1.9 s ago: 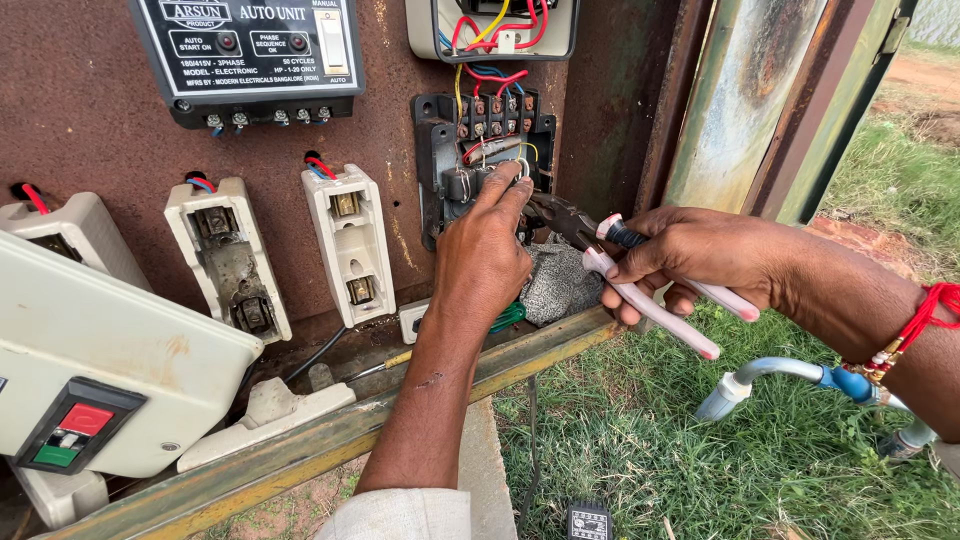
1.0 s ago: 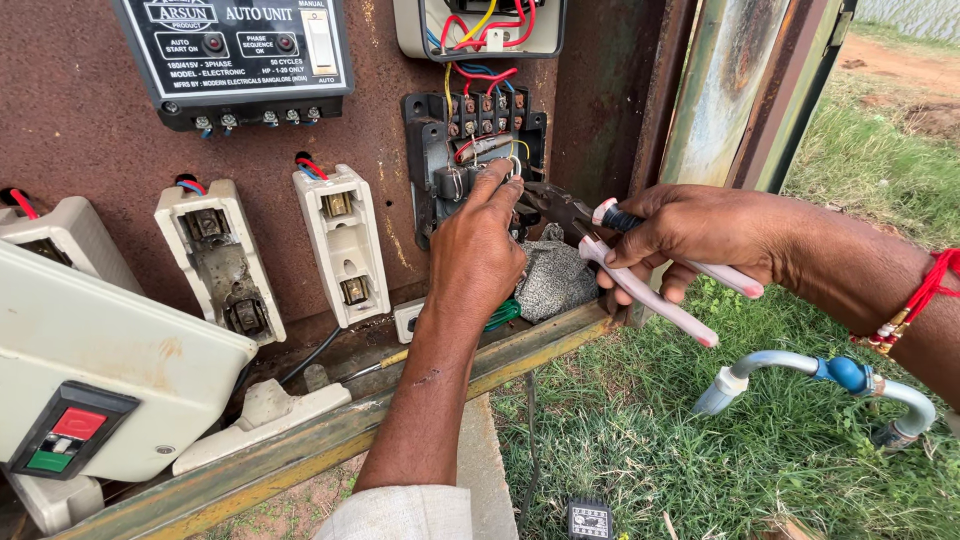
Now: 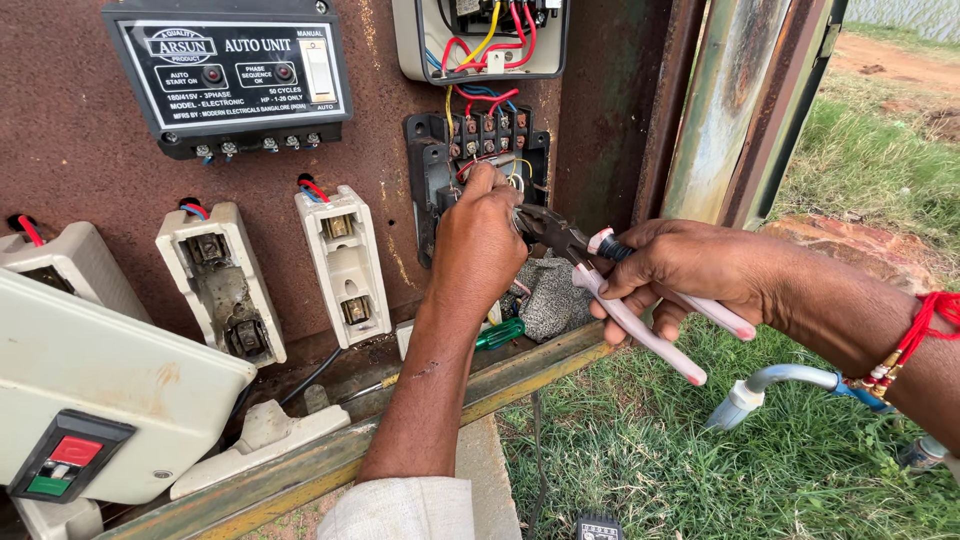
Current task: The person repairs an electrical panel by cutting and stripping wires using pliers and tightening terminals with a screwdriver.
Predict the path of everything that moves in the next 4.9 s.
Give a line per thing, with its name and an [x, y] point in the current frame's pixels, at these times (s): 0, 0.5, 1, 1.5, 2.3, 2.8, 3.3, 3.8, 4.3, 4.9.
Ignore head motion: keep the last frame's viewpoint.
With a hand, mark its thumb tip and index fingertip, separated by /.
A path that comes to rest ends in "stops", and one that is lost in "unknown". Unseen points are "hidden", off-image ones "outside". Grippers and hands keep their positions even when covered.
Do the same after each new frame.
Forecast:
right hand: [601, 282]/[599, 297] [607, 281]/[590, 284] [598, 283]/[598, 292] [602, 273]/[589, 279] [600, 293]/[614, 293] [583, 289]/[593, 300] [611, 286]/[598, 295] [599, 292]/[616, 297] [610, 285]/[618, 268] [608, 287]/[622, 242]

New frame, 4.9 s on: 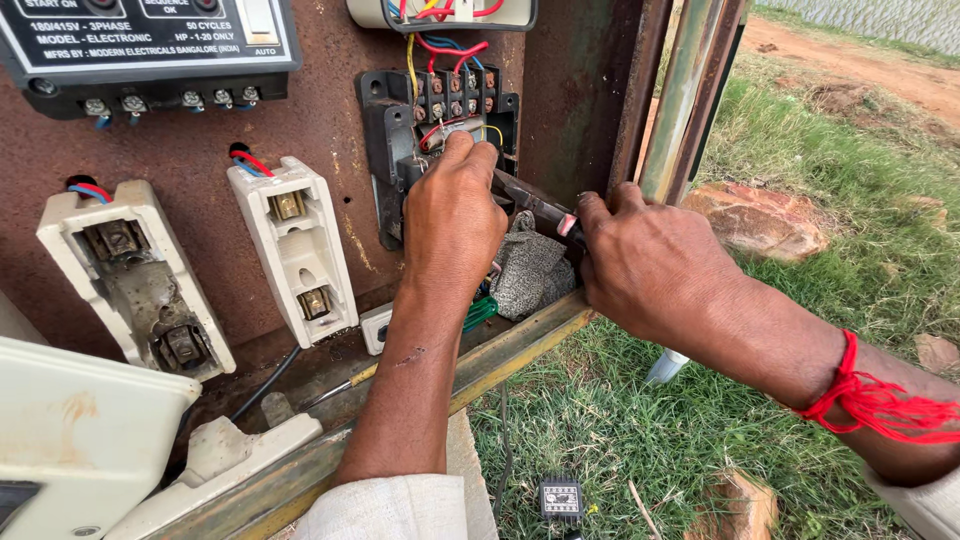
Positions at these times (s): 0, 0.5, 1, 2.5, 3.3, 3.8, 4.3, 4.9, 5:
pink-handled pliers: [562, 225] [578, 225] [580, 226] [575, 256] [549, 274] [597, 242] [581, 225] [570, 234] [563, 233]
right hand: [593, 262]/[604, 213] [605, 262]/[623, 213] [597, 259]/[619, 228] [596, 286]/[564, 268] [544, 272]/[506, 257] [594, 291]/[603, 278] [610, 268]/[626, 226] [580, 281]/[602, 285] [576, 282]/[603, 290]

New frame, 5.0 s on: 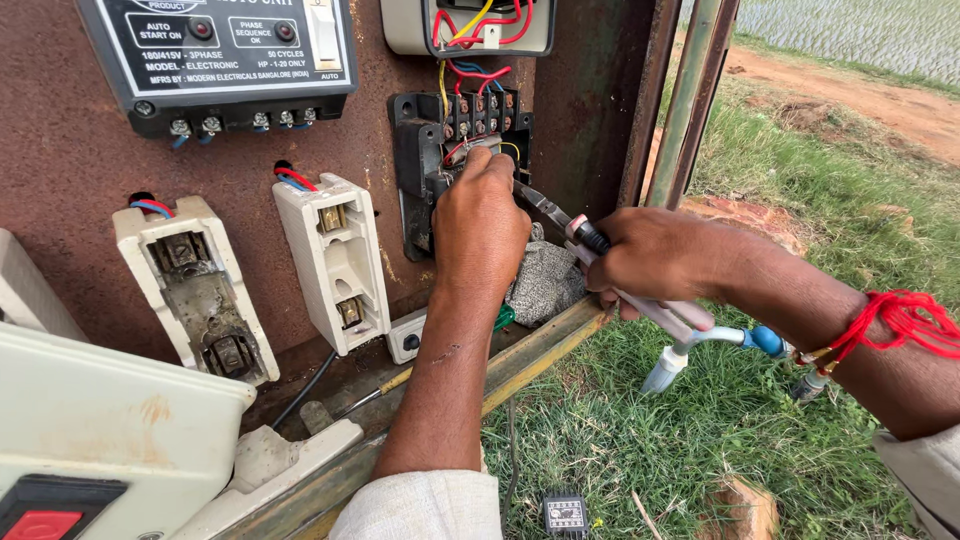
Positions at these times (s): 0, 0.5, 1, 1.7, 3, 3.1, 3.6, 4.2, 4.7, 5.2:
pink-handled pliers: [578, 239] [590, 245] [605, 251] [584, 248] [578, 238] [579, 241] [576, 244] [588, 238] [576, 235] [575, 241]
right hand: [593, 282]/[616, 290] [597, 283]/[592, 293] [618, 288]/[612, 301] [600, 288]/[609, 289] [597, 269]/[568, 280] [595, 269]/[569, 285] [582, 286]/[596, 289] [613, 267]/[577, 284] [598, 259]/[562, 275] [593, 269]/[580, 285]

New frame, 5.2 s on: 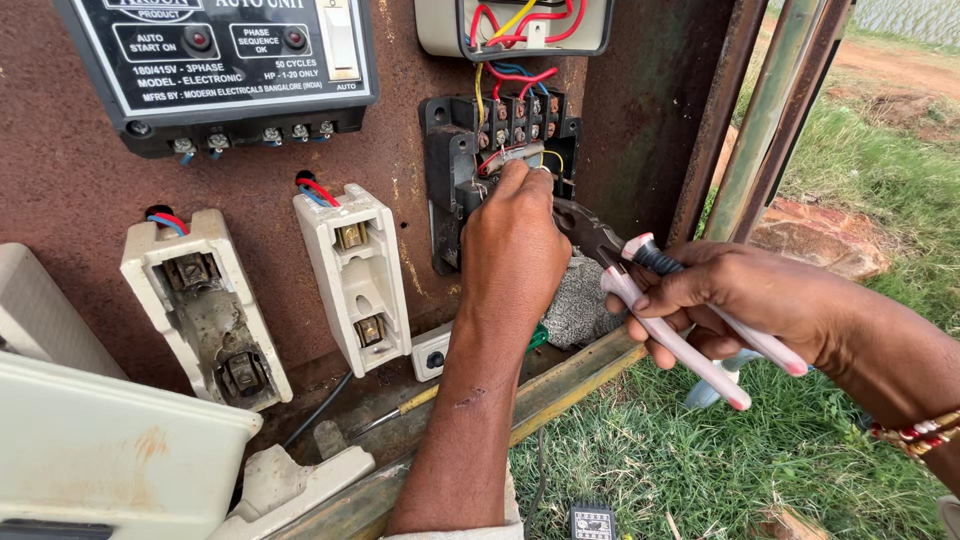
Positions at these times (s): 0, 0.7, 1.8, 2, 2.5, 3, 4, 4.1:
right hand: [648, 300]/[631, 314] [670, 303]/[635, 317] [644, 312]/[648, 316] [636, 313]/[651, 314] [650, 302]/[630, 321] [677, 296]/[628, 309] [656, 307]/[629, 303] [669, 300]/[634, 310]

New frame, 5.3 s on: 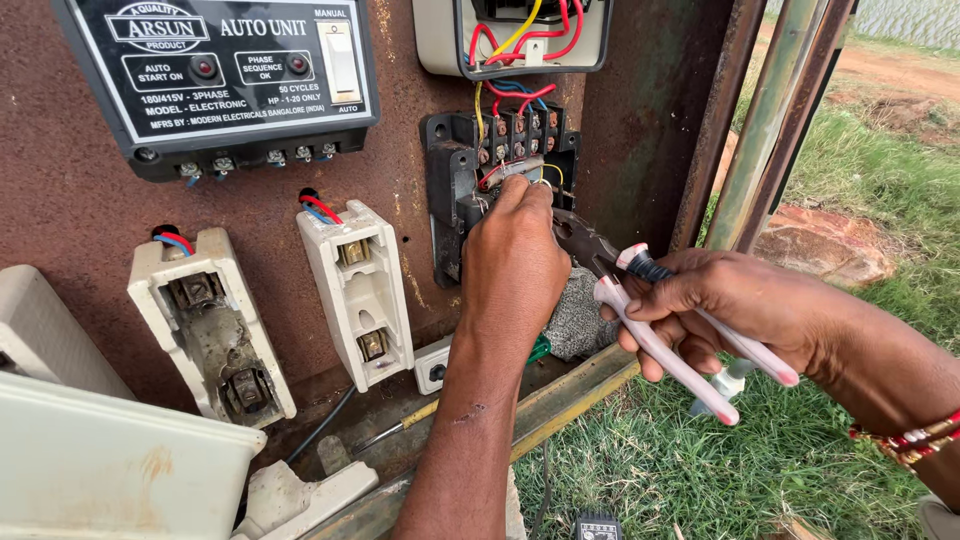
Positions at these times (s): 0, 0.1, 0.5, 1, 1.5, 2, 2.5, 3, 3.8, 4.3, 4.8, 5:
pink-handled pliers: [624, 276] [649, 278] [645, 289] [636, 281] [645, 281] [641, 277] [628, 275] [638, 277] [646, 283] [632, 273] stops
right hand: [637, 309]/[627, 325] [669, 313]/[650, 320] [662, 325]/[649, 337] [640, 329]/[648, 324] [663, 325]/[632, 320] [682, 308]/[627, 317] [658, 300]/[612, 315] [671, 297]/[622, 315] [681, 309]/[642, 321] [653, 304]/[633, 337] [665, 301]/[623, 317] [669, 299]/[630, 316]

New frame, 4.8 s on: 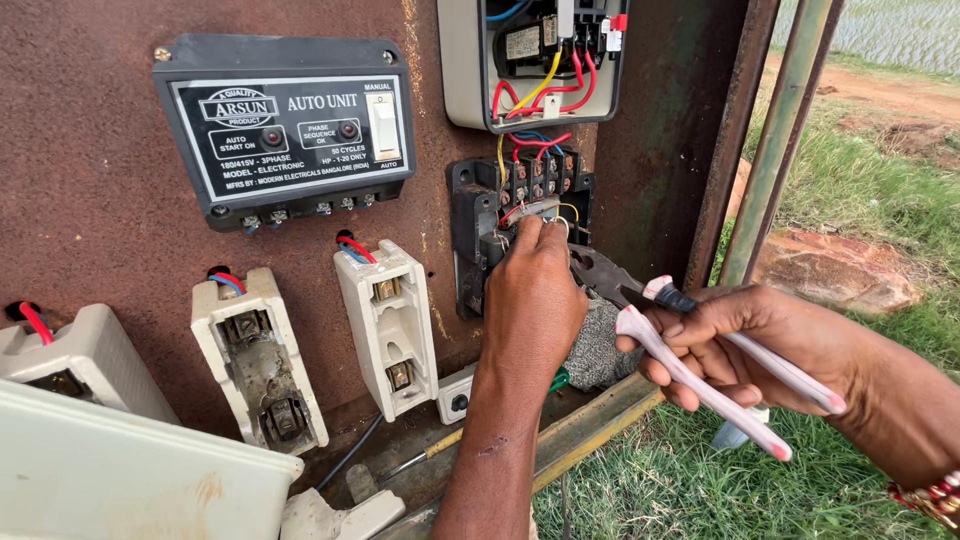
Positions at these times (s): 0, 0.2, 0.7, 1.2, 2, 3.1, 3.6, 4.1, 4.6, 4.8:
pink-handled pliers: [646, 305] [652, 307] [660, 309] [635, 302] [640, 303] [646, 309] [656, 314] [677, 317] [657, 308] [651, 308]
right hand: [680, 332]/[640, 347] [684, 331]/[646, 346] [694, 339]/[657, 349] [651, 333]/[659, 344] [655, 328]/[635, 349] [665, 343]/[668, 352] [681, 356]/[675, 358] [726, 351]/[662, 348] [700, 339]/[650, 346] [683, 345]/[637, 342]

